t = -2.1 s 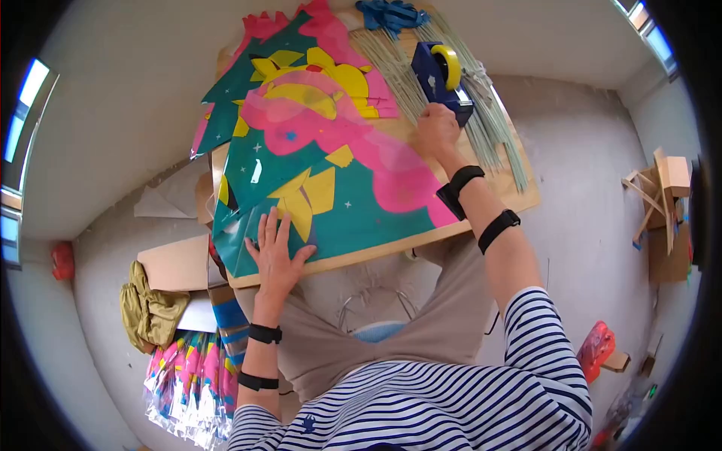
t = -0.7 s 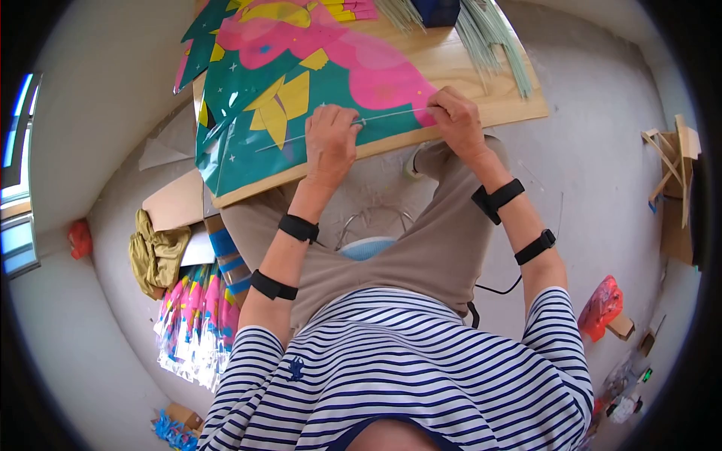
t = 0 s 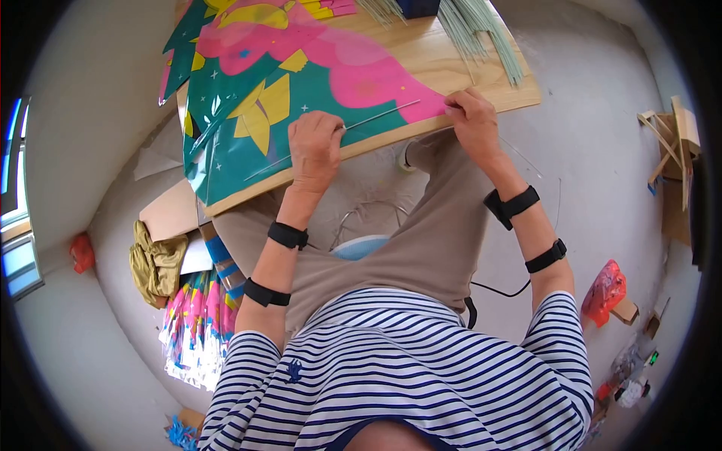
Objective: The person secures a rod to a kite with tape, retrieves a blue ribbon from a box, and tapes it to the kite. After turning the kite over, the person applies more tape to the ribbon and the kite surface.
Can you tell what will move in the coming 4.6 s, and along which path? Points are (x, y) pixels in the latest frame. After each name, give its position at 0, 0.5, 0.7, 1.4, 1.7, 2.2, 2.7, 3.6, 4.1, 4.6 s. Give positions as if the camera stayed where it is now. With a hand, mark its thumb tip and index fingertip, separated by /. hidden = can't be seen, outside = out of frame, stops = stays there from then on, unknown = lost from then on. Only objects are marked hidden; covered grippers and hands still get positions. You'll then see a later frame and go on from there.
thin pale rod with white connector: (333, 133) (330, 139) (331, 143) (333, 139) (334, 138) (323, 141) (315, 144) (293, 146) stops
left hand: (341, 133)/(340, 127) (330, 138)/(328, 137) (330, 143)/(328, 140) (346, 137)/(347, 136) (343, 136)/(345, 136) (332, 137)/(333, 134) (300, 154)/(298, 153) (310, 139)/(310, 136) (316, 150)/(315, 141) (270, 203)/(264, 191)
right hand: (450, 110)/(448, 103) (453, 113)/(452, 103) (453, 113)/(452, 103) (453, 113)/(453, 102) (454, 113)/(455, 101) (459, 108)/(459, 97) (453, 106)/(456, 99) (450, 106)/(453, 100) (452, 102)/(457, 97) (351, 120)/(348, 111)

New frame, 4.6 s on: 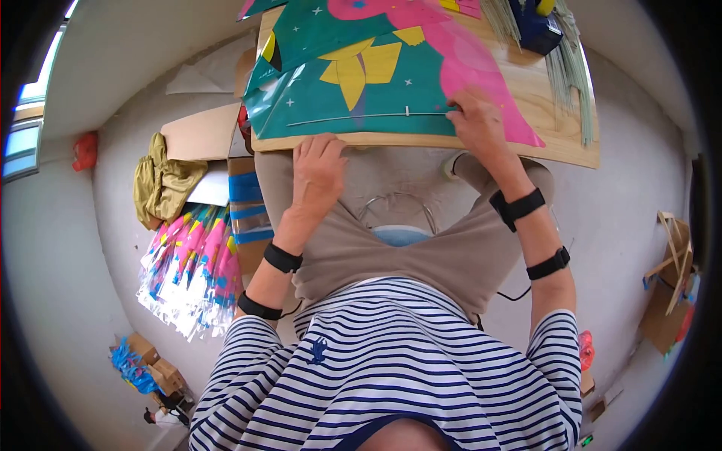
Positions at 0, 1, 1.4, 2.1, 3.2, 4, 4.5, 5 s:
thin pale rod with white connector: (386, 115) (403, 116) (417, 120) (423, 124) (380, 110) (451, 123) stops
left hand: (343, 161)/(343, 145) (373, 155)/(377, 137) (412, 143)/(420, 131) (416, 132)/(421, 121) (373, 111)/(372, 109) (448, 128)/(458, 122) stops
right hand: (453, 114)/(453, 105) (467, 124)/(465, 121) (483, 130)/(477, 124) (510, 122)/(510, 118) (556, 163)/(560, 161) (544, 150)/(547, 147) stops

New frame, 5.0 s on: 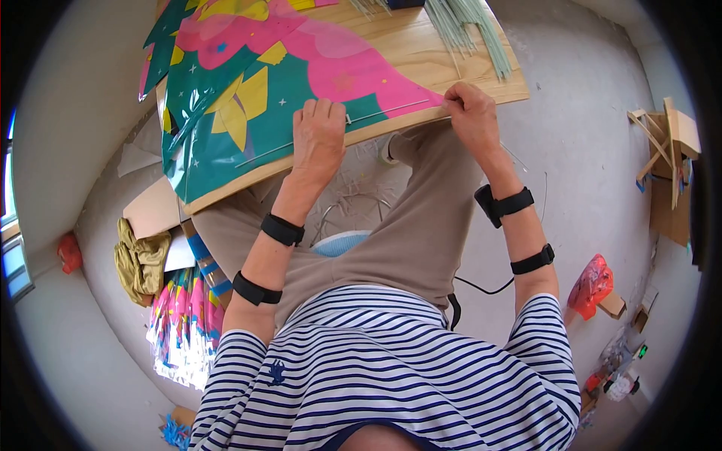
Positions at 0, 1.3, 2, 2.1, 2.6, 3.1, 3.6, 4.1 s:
thin pale rod with white connector: (333, 125) (341, 122) (317, 128) (317, 125) (321, 127) stops
left hand: (334, 130)/(339, 121) (342, 115)/(344, 113) (297, 134)/(301, 132) (295, 132)/(299, 129) (328, 118)/(330, 115) (326, 116)/(329, 115) (321, 116)/(325, 113) (313, 121)/(314, 116)
right hand: (448, 101)/(451, 97) (398, 105)/(403, 99) stops

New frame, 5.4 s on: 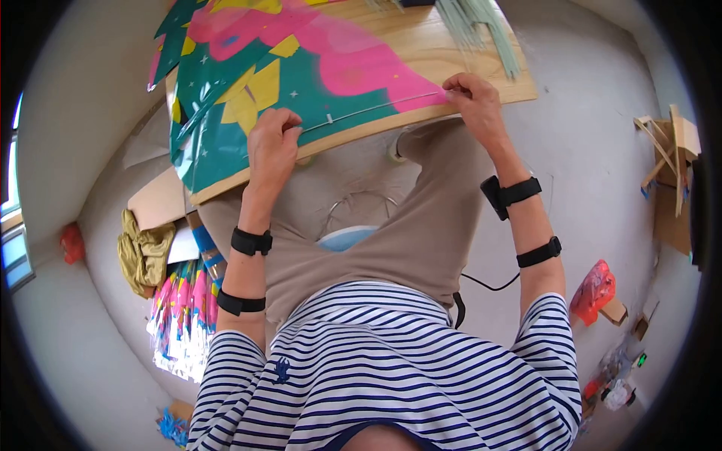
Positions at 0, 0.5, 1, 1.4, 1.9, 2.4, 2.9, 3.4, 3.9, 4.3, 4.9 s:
thin pale rod with white connector: (344, 116) (329, 121) (343, 118) (345, 120) (344, 120) (343, 121) (343, 121) stops
left hand: (297, 129)/(296, 122) (245, 156)/(242, 151) (299, 136)/(296, 133) stops

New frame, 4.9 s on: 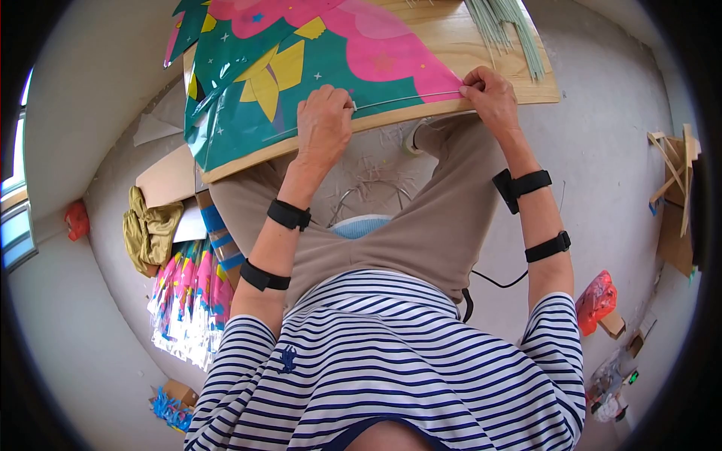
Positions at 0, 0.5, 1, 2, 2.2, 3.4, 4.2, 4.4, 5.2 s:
left hand: (348, 110)/(348, 109) (349, 109)/(347, 108) (342, 113)/(339, 111) (337, 107)/(338, 106) (338, 106)/(338, 105) (339, 112)/(341, 110) (327, 122)/(326, 119) (322, 135)/(322, 133) (306, 122)/(302, 118)
right hand: (465, 87)/(469, 84) (464, 88)/(469, 84) (463, 89)/(467, 84) (465, 89)/(467, 84) (464, 89)/(467, 84) (477, 77)/(473, 77) (481, 61)/(479, 61) (478, 7)/(481, 2) outside

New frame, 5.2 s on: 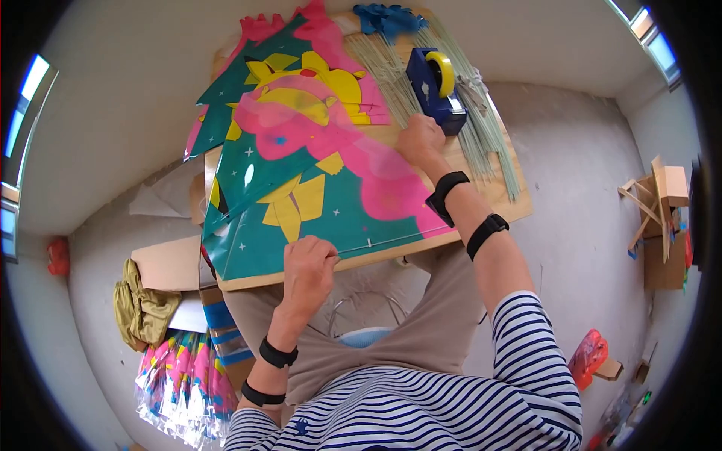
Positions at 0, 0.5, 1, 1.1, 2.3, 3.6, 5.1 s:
thin pale rod with white connector: hidden hidden (323, 219) (334, 233) (315, 260) (479, 231) (484, 222)
strip of clear tape: hidden hidden hidden hidden (478, 181) (526, 308) (509, 312)
left hand: (335, 259)/(333, 257) (338, 258)/(336, 257) (320, 230)/(323, 197) (324, 249)/(332, 220) (300, 251)/(301, 253) (476, 223)/(475, 226) (481, 209)/(481, 210)
right hand: (408, 132)/(411, 130) (413, 128)/(415, 128) (435, 286)/(437, 293) (441, 305)/(442, 312) (464, 143)/(462, 142) (538, 305)/(535, 309) (518, 311)/(519, 308)

